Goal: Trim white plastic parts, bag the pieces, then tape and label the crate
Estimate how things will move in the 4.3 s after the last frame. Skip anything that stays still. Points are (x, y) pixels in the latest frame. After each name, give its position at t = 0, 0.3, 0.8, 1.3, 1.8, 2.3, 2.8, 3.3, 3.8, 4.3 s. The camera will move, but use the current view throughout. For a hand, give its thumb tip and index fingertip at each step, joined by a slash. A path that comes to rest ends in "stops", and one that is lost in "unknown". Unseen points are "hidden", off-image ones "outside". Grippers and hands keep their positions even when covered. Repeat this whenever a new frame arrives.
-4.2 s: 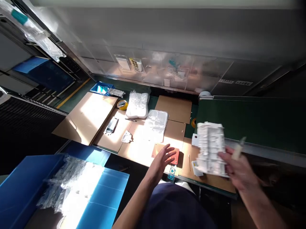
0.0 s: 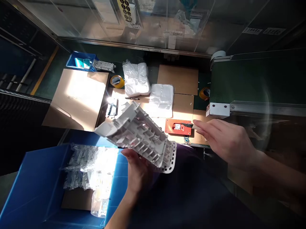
white molded plastic housing: hidden (154, 140) (178, 162) (181, 164) (181, 166) (182, 166) (174, 155) (181, 147) (177, 144) (177, 145)
trimming knife with cream handle: (197, 127) (200, 127) (205, 119) (189, 150) (191, 151) (192, 155) (203, 125) (197, 132) (193, 132) (193, 133)
right hand: (204, 131)/(195, 125) (200, 127)/(195, 127) (199, 131)/(187, 127) outside/(172, 187) (202, 226)/(173, 189) (199, 219)/(178, 188) (195, 134)/(188, 120) (192, 149)/(187, 128) (187, 145)/(184, 127) (186, 144)/(183, 128)

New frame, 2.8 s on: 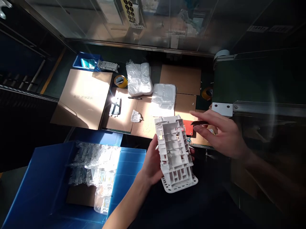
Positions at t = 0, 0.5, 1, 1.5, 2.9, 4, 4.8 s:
white molded plastic housing: (174, 153) (180, 145) (177, 143) (176, 143) (144, 131) hidden (124, 138)
trimming knife with cream handle: (203, 124) (197, 131) (193, 130) (193, 132) hidden hidden hidden
left hand: (160, 134)/(186, 142) (184, 170)/(180, 130) (184, 168)/(179, 133) (184, 172)/(178, 133) (156, 137)/(155, 124) unknown
right hand: (194, 133)/(188, 119) (191, 148)/(187, 127) (186, 143)/(184, 125) (186, 143)/(183, 127) (190, 128)/(186, 118) (175, 150)/(175, 129) (172, 155)/(174, 133)

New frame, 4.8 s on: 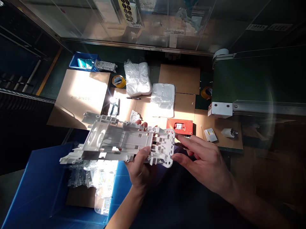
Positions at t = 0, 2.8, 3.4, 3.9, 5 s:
white molded plastic housing: (123, 141) (179, 166) (147, 122) (155, 128) hidden
gray block with yellow stripes: (210, 135) (210, 135) (210, 135) (210, 135) (218, 132)
left hand: (149, 147)/(134, 132) (157, 135)/(176, 141) (156, 131)/(144, 117) (153, 126)/(150, 118) unknown
right hand: (173, 158)/(175, 135) (178, 136)/(177, 135) (204, 134)/(207, 138) (191, 141)/(191, 143) (217, 132)/(216, 129)

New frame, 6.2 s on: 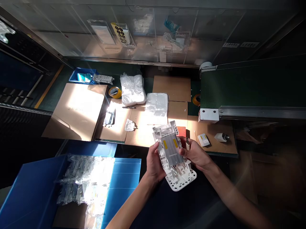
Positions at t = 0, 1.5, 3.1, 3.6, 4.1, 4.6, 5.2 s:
white molded plastic housing: (173, 155) (171, 155) (161, 160) (171, 147) (170, 146) (167, 146) (170, 156)
trimming knife with cream handle: (188, 140) (185, 157) hidden hidden hidden (218, 168) (213, 164)
gray block with yellow stripes: (172, 149) (171, 153) (156, 157) (165, 148) hidden hidden (167, 148)
thin metal rod: (196, 137) (196, 137) (196, 137) (214, 140) (242, 144) (212, 144) (194, 138)
left hand: (160, 142)/(172, 139) (178, 162)/(162, 137) (164, 163)/(157, 150) (174, 151)/(170, 144) (177, 149)/(173, 145) (171, 148)/(167, 143) (173, 150)/(171, 144)
right hand: (179, 151)/(173, 140) (175, 159)/(173, 148) (189, 136)/(192, 136) unknown

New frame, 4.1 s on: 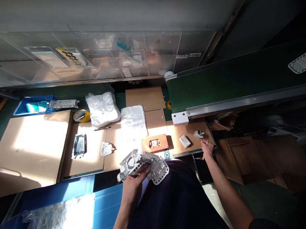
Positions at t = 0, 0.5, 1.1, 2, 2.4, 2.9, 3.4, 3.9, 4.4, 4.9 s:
white molded plastic housing: (142, 167) (139, 168) (141, 179) (142, 176) (141, 181) (142, 197) (137, 197) (136, 191) (129, 171) (133, 174)
trimming knife with cream handle: hidden (186, 177) (180, 175) (174, 177) (190, 167) hidden hidden hidden (177, 153) (156, 174)
gray block with yellow stripes: hidden hidden (138, 171) (144, 172) (139, 174) (138, 187) (136, 186) (135, 182) hidden hidden
thin metal rod: (207, 142) (116, 188) (65, 206) hidden (146, 165) (173, 140) (171, 138) stops
small black square fan frame: (167, 155) (167, 155) (167, 155) (167, 155) (167, 155) (167, 155) (167, 155) (167, 154) (160, 148) (128, 178)
left hand: (149, 167)/(147, 164) (142, 169)/(139, 163) (143, 171)/(143, 164) (146, 175)/(142, 174) (143, 174)/(140, 169) (141, 182)/(144, 176) (139, 182)/(141, 178) (137, 178)/(141, 172) (135, 172)/(131, 165) (136, 176)/(130, 170)
right hand: (201, 136)/(200, 140) (169, 178)/(164, 173) (164, 176)/(160, 170) (156, 175)/(155, 171) (177, 160)/(175, 157) (172, 145)/(174, 147) (169, 157)/(170, 158) (168, 152)/(168, 152) (166, 149)/(168, 145) (136, 177)/(144, 167)

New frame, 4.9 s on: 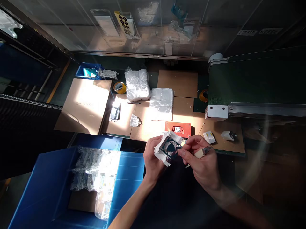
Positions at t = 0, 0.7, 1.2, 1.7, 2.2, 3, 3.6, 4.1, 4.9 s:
white molded plastic housing: (168, 146) (168, 148) (168, 148) (170, 149) (167, 143) (191, 127) (177, 129) (175, 131) (129, 149)
small black square fan frame: (171, 148) (164, 151) (161, 153) (166, 152) (145, 141) hidden hidden hidden hidden
left hand: (171, 149)/(166, 142) (171, 150)/(166, 144) (170, 151)/(166, 144) (171, 151)/(167, 145) (172, 146)/(167, 138) (166, 152)/(164, 147) (155, 150)/(154, 146) (150, 144)/(150, 141) (124, 145)/(125, 142)
right hand: (179, 150)/(185, 144) (177, 149)/(184, 143) (176, 149)/(183, 143) (177, 148)/(185, 140) (191, 151)/(189, 134) (196, 132)/(201, 116) (179, 137)/(178, 121) (179, 139)/(176, 125) unknown

